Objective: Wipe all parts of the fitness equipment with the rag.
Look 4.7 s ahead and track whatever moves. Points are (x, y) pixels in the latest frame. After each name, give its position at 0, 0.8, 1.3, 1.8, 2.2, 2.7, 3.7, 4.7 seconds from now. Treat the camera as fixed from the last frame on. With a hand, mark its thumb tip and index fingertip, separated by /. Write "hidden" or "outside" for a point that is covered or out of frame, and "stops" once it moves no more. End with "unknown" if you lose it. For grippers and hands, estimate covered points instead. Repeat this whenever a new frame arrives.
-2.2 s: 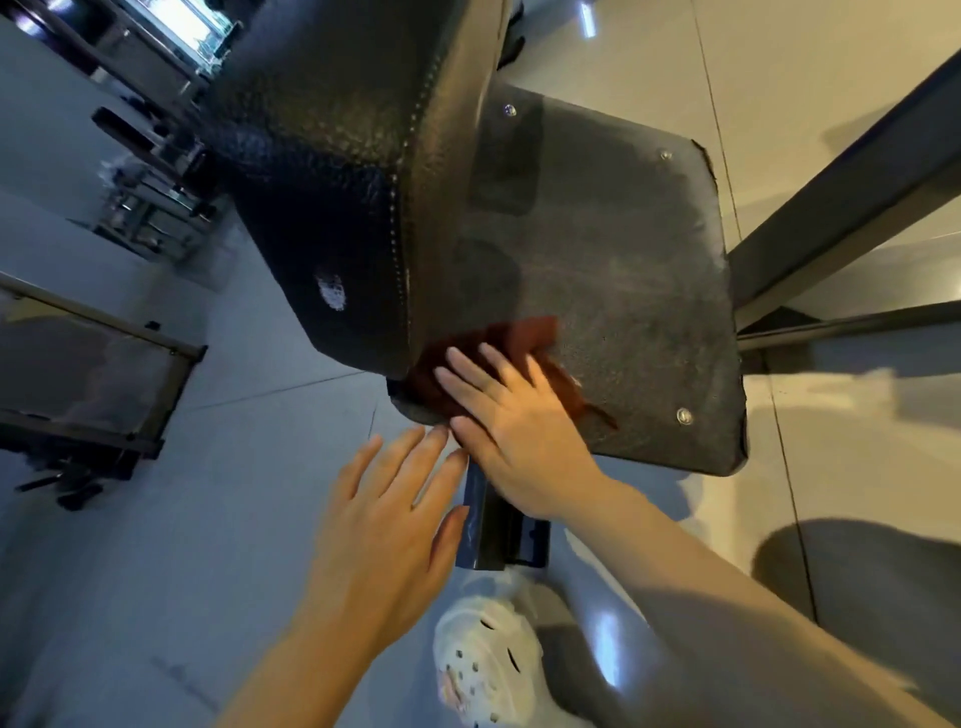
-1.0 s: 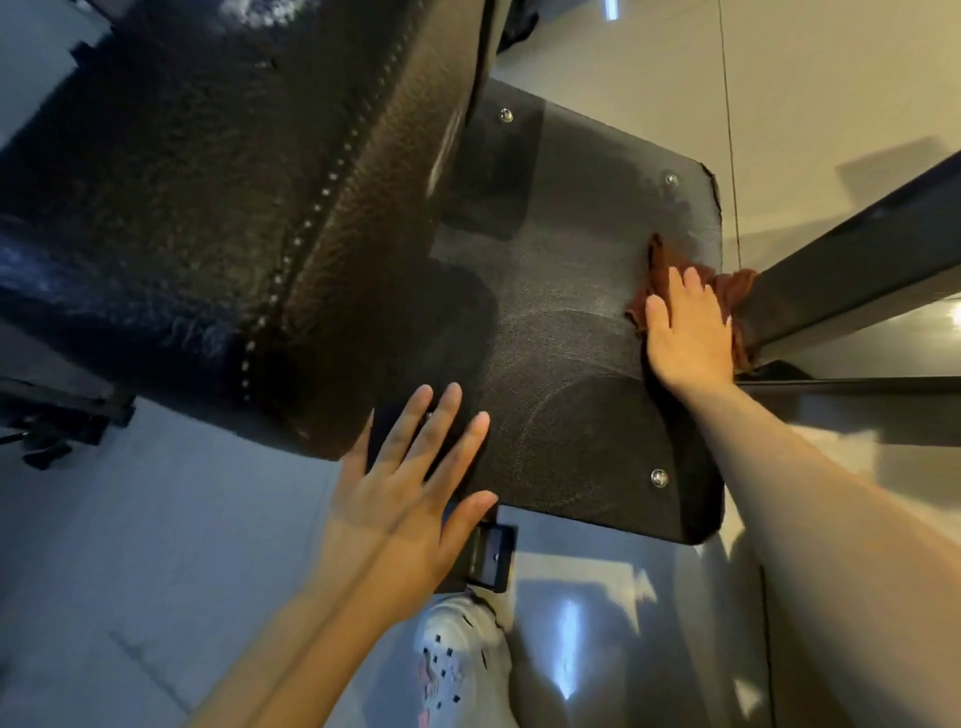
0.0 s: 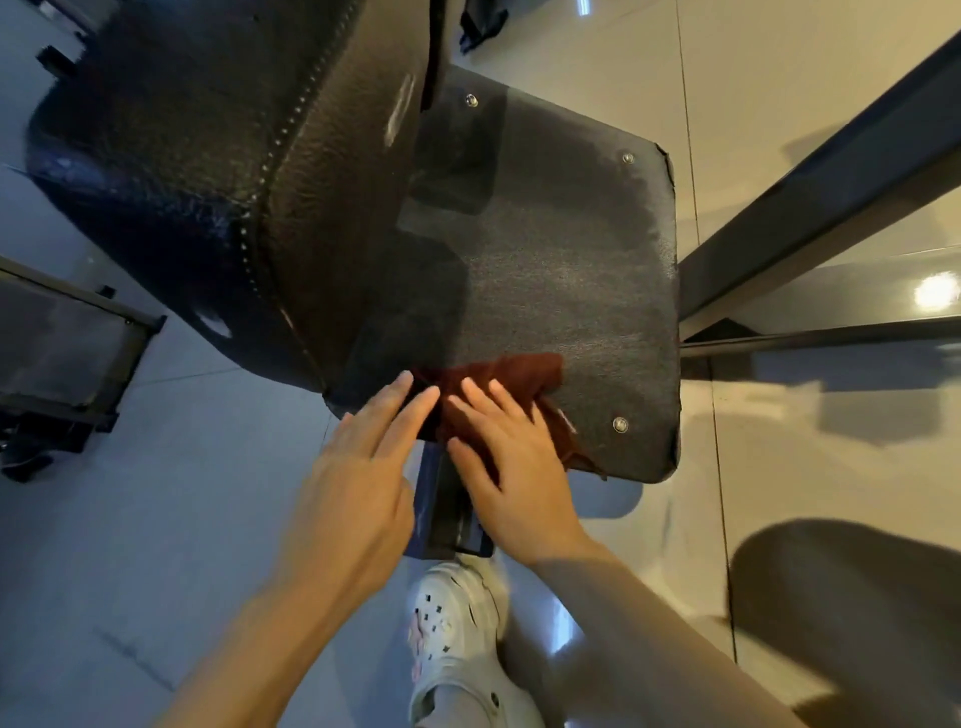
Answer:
dark red-brown rag: (508, 393) (592, 401) (538, 378) (626, 354) (451, 362) (620, 365) (525, 289) (478, 217)
left hand: (399, 476)/(430, 382) (514, 367)/(509, 370) (452, 396)/(441, 343) (433, 426)/(427, 382) (366, 443)/(348, 381) (390, 453)/(348, 380) (462, 418)/(450, 365) (460, 389)/(454, 347)
right hand: (451, 433)/(445, 387) (568, 323)/(561, 309) (480, 399)/(497, 341) (587, 365)/(621, 324) (374, 391)/(372, 340) (578, 365)/(602, 327) (467, 312)/(462, 269) (420, 252)/(414, 215)

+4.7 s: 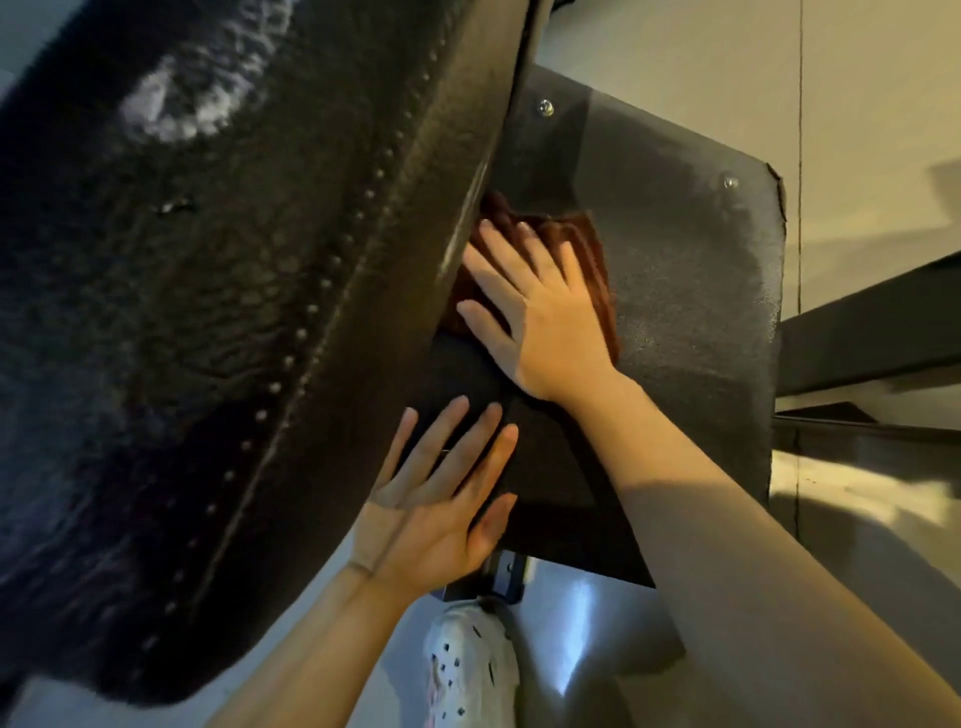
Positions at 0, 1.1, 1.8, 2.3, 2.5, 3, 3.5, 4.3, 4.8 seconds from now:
dark red-brown rag: (541, 263) (715, 441) (577, 496) outside outside hidden hidden outside outside
left hand: (501, 476)/(498, 419) (452, 592)/(451, 524) (419, 649)/(417, 590) (507, 679)/(518, 572) outside unknown
right hand: (469, 305)/(464, 252) (660, 446)/(686, 394) (506, 556)/(516, 477) (651, 646)/(611, 629) outside unknown

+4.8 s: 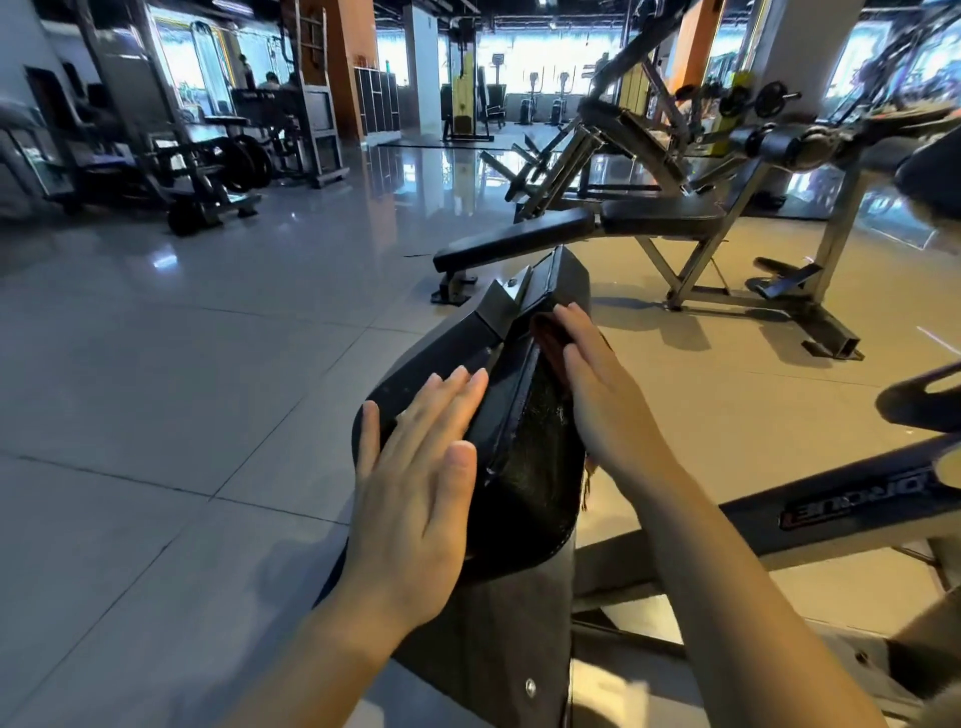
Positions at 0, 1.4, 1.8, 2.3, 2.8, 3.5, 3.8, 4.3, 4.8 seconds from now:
dark red-brown rag: (551, 342) (556, 348) (546, 451) (539, 475) (554, 367) (562, 359) (539, 537) (497, 545) (454, 521)
left hand: (461, 427)/(496, 366) (466, 436)/(497, 376) (467, 435)/(499, 376) (463, 437)/(491, 372) (463, 438)/(491, 372) (460, 438)/(478, 373) (346, 441)/(372, 391) (335, 574)/(349, 510) (300, 574)/(323, 517)
right hand: (567, 335)/(549, 295) (572, 344)/(563, 307) (552, 411)/(552, 364) (549, 473)/(549, 409) (570, 372)/(558, 343) (571, 347)/(556, 328) (554, 512)/(524, 476) (538, 564)/(468, 533) (409, 612)/(328, 585)

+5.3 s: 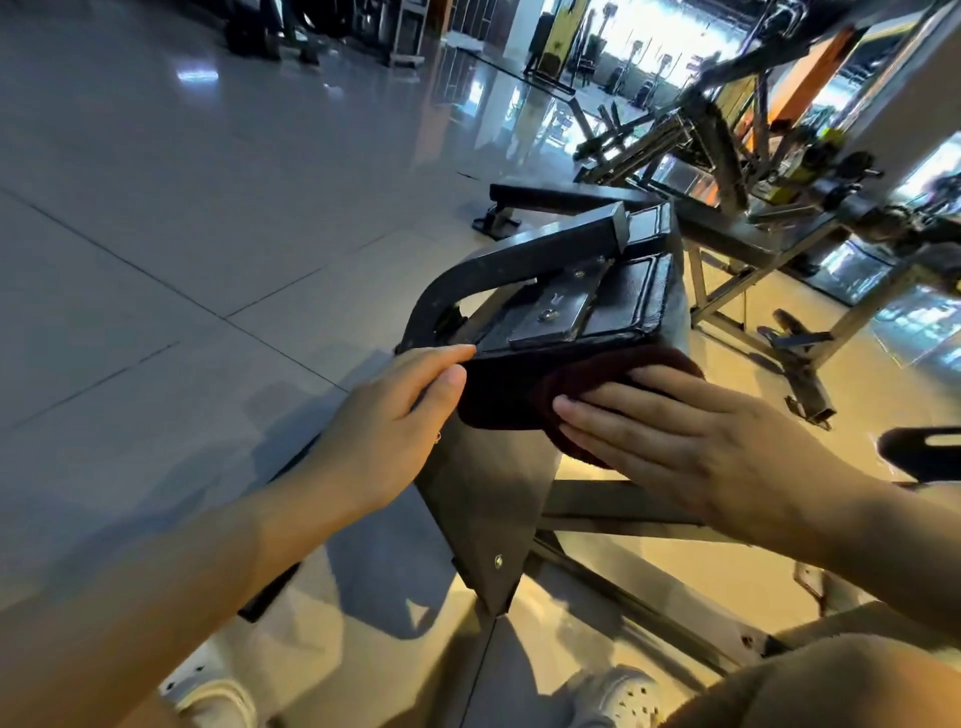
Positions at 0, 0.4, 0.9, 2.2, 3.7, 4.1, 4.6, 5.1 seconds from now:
dark red-brown rag: (608, 387) (575, 394) (572, 389) (612, 361) (679, 372) (658, 370) (719, 332) (620, 400)
left hand: (453, 366)/(476, 335) (446, 342)/(474, 331) (458, 354)/(486, 330) (452, 344)/(477, 329) (731, 326)/(756, 298) (719, 337)/(725, 318) (715, 336)/(739, 309) (724, 369)/(719, 337)
right hand: (674, 432)/(572, 388) (577, 445)/(524, 423) (516, 440)/(497, 414) (628, 402)/(587, 357) (702, 406)/(644, 345) (670, 380)/(640, 336) (739, 354)/(719, 312) (627, 401)/(630, 360)

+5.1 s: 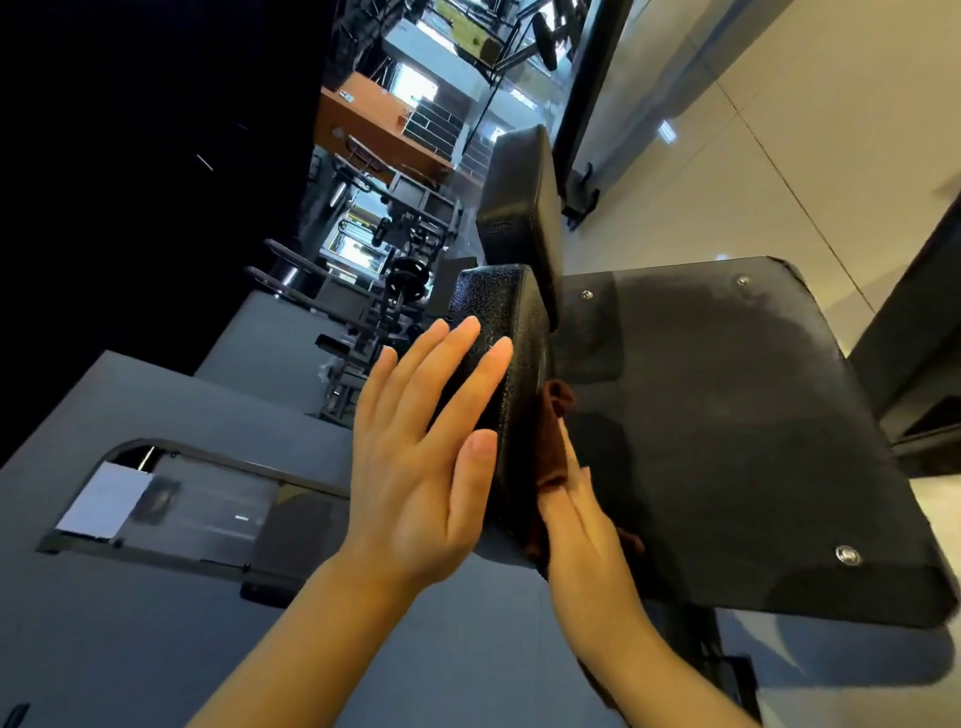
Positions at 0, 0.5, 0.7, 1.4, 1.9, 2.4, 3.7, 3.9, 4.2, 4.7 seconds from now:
dark red-brown rag: (553, 443) (552, 322) (535, 418) (556, 484) (547, 323) (545, 497) (540, 442) (538, 413) (546, 358) (537, 298)
left hand: (478, 405)/(489, 336) (472, 396)/(477, 332) (472, 394)/(478, 334) (466, 393)/(472, 339) (448, 380)/(462, 338) (443, 380)/(464, 331) (442, 384)/(472, 330) (443, 382)/(469, 340) (435, 393)/(448, 324) (434, 396)/(448, 328)
right hand: (537, 456)/(529, 392) (542, 309)/(539, 291) (524, 429)/(536, 357) (537, 486)/(549, 416) (541, 331)/(552, 288) (540, 488)/(561, 432) (537, 463)/(544, 397) (538, 418)/(541, 364) (546, 374)/(545, 332) (538, 298)/(545, 272)

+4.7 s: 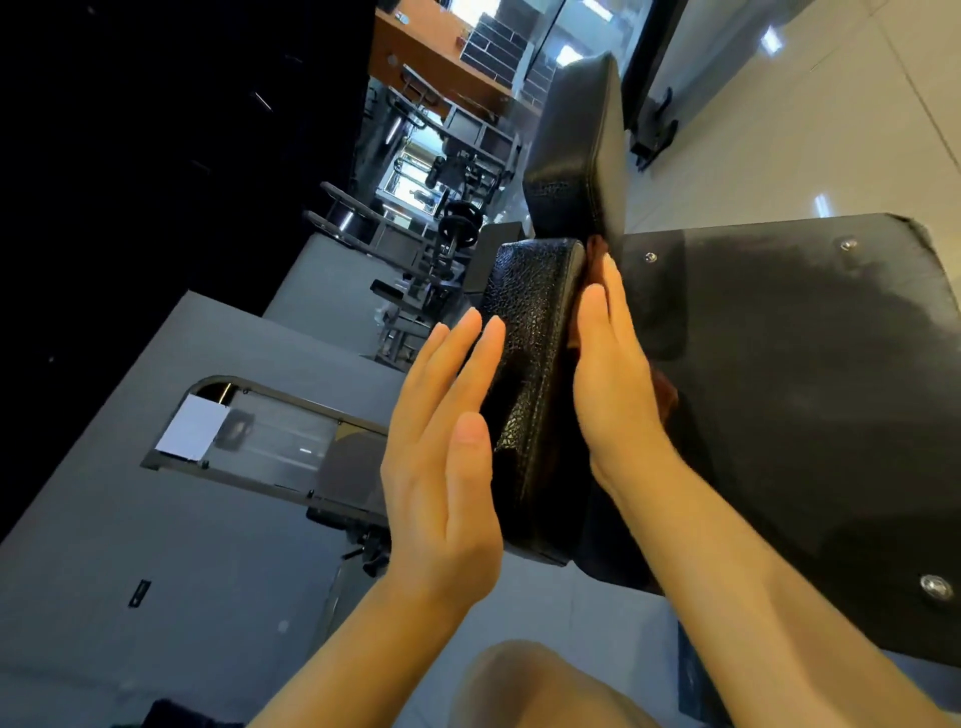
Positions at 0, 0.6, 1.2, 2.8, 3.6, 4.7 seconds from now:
dark red-brown rag: (589, 278) (593, 424) outside (587, 460) (604, 357) (558, 449)
left hand: (460, 405)/(480, 323) (468, 396)/(480, 319) (639, 595)/(672, 501) (456, 382)/(460, 295) (458, 382)/(464, 293) (455, 364)/(469, 287)
right hand: (589, 281)/(602, 246) (572, 450)/(586, 382) outside/(590, 625) (549, 485)/(577, 394) (502, 406)/(550, 309) (474, 501)/(555, 377)

